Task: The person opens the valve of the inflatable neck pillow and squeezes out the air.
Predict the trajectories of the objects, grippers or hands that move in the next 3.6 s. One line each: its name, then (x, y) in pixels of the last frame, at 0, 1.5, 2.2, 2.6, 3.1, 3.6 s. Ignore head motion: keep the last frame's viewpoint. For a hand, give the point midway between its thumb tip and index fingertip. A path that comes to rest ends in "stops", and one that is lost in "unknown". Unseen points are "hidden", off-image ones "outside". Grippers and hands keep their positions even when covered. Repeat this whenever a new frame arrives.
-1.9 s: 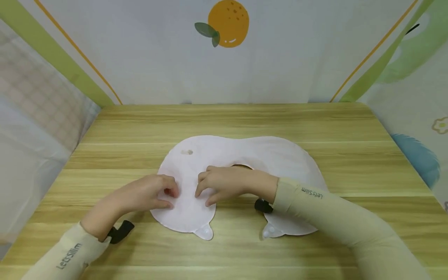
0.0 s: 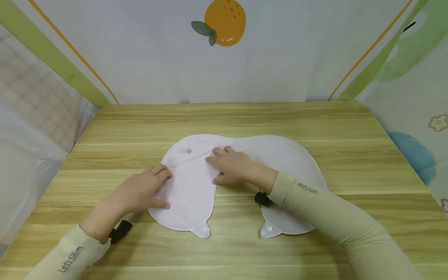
left hand: (167, 193) (171, 174) (196, 154) (193, 156) (192, 156) (196, 151)
right hand: (205, 171) (202, 163) (201, 160) (205, 159) (213, 157) (220, 150)

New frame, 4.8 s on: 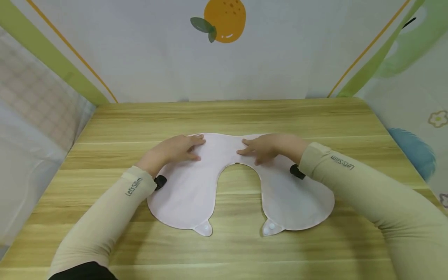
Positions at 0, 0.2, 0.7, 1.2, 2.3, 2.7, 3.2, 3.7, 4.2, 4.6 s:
right hand: (243, 158) (251, 159) (250, 158) (257, 160) (272, 161) (278, 161) (286, 162) (260, 165) (260, 176) (267, 183)

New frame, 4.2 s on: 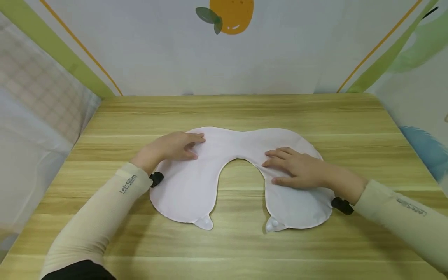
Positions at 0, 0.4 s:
right hand: (265, 174) (271, 181)

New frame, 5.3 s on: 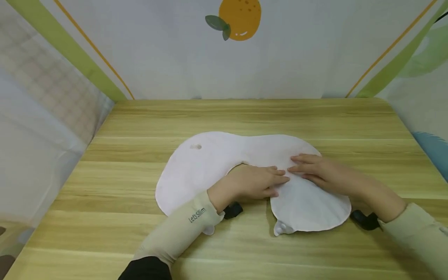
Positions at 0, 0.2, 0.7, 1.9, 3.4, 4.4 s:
left hand: (280, 187) (279, 186) (273, 185) (265, 181) (265, 175) (258, 169)
right hand: (292, 174) (294, 174) (300, 171) (311, 166) (295, 157) (282, 160)

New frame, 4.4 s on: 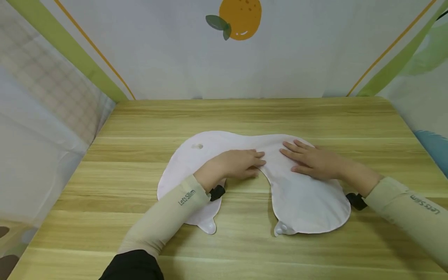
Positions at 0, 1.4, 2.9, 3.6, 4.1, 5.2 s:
left hand: (259, 169) (231, 167) (270, 154) (255, 152) (241, 150) (218, 149)

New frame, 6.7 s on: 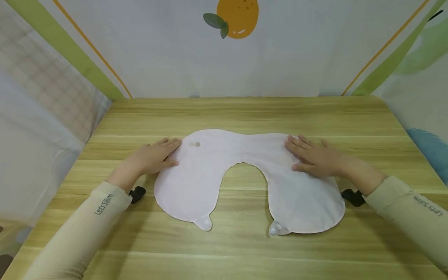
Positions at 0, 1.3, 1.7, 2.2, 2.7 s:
left hand: (176, 151) (176, 192) (175, 192) (175, 192) (187, 173)
right hand: (284, 154) (198, 191) (197, 211) (200, 189) (201, 173)

